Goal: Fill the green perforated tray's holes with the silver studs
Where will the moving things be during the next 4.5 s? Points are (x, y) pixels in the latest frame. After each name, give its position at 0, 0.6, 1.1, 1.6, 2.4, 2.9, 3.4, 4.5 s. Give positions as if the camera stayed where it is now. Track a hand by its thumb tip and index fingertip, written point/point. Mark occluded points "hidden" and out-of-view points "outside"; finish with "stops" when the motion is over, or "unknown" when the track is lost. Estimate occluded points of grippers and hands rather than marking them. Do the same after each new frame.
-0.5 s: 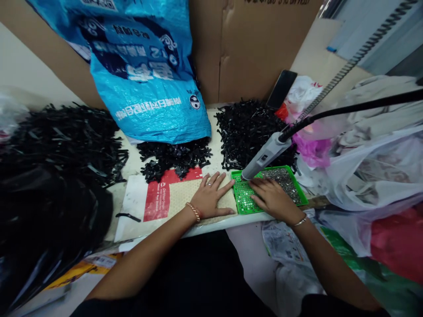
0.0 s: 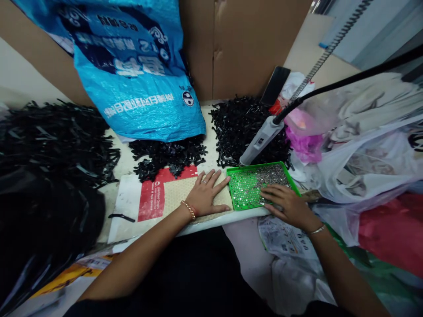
right hand: (264, 206)/(257, 197) (248, 206)/(245, 189) (244, 200)/(240, 184) (240, 189)/(235, 177) (244, 212)/(240, 207) (248, 214)/(244, 206) (251, 211)/(250, 204) (239, 192)/(233, 181)

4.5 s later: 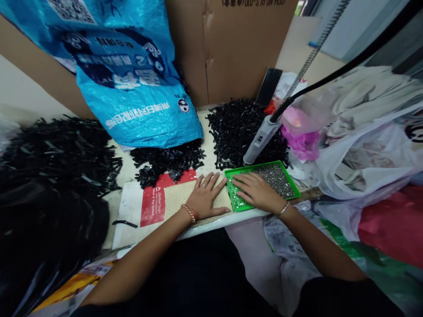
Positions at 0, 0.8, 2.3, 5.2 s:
right hand: (238, 194)/(232, 183) (233, 196)/(227, 183) (255, 185)/(254, 174) unknown

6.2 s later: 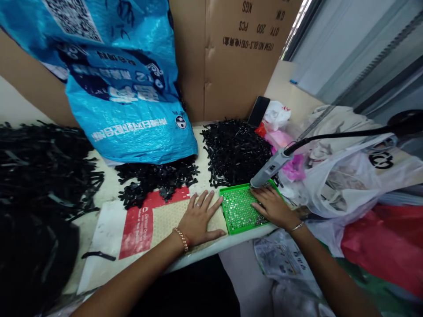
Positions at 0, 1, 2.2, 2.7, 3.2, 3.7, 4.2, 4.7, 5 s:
right hand: (253, 204)/(249, 191) (266, 221)/(256, 214) (270, 223)/(265, 221) (268, 224)/(263, 220) (250, 218)/(248, 196) (246, 209)/(246, 191) (256, 214)/(253, 195) (265, 223)/(256, 208) (272, 221)/(263, 213)

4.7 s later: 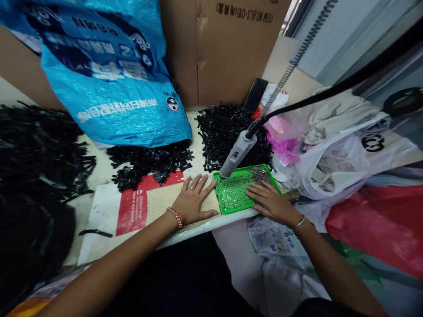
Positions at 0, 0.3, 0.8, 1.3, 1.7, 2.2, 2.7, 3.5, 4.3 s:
right hand: (257, 205)/(248, 191) (263, 202)/(255, 196) (263, 201)/(258, 201) (264, 201)/(257, 199) (265, 201)/(258, 199) (258, 201)/(249, 193) (257, 200)/(252, 184) (247, 189)/(246, 177) (259, 182)/(260, 183)

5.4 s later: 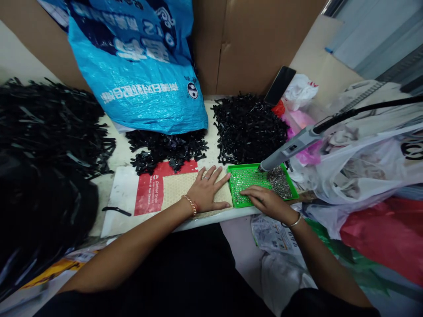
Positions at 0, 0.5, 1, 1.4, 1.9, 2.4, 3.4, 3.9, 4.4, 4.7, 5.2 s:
pile of silver studs: (278, 182) (277, 181) (278, 180) (279, 180) (280, 181) (280, 181) (279, 184) (276, 183) (273, 183) (280, 177) (274, 173)
right hand: (250, 196)/(239, 194) (244, 218)/(237, 200) (246, 209)/(241, 193) (245, 214)/(238, 198) (249, 208)/(241, 196) (246, 213)/(239, 204) (249, 210)/(241, 196) unknown

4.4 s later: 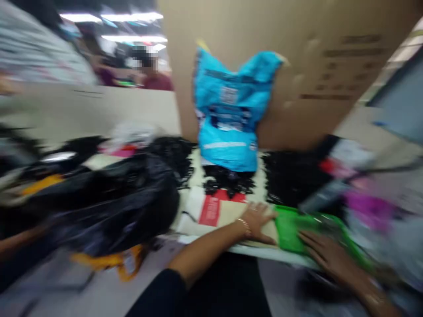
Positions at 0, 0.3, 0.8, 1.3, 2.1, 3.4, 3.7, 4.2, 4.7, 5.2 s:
pile of silver studs: (327, 231) (337, 231) (329, 226) (332, 224) (331, 227) (334, 231) (334, 232) (333, 229) stops
right hand: (280, 229)/(279, 219) (324, 241)/(314, 230) (319, 234)/(312, 224) (330, 243)/(317, 233) (322, 242)/(321, 243) (332, 241)/(323, 233) (332, 239)/(321, 236) (298, 236)/(292, 237) (300, 241)/(288, 234) (297, 248)/(288, 236)

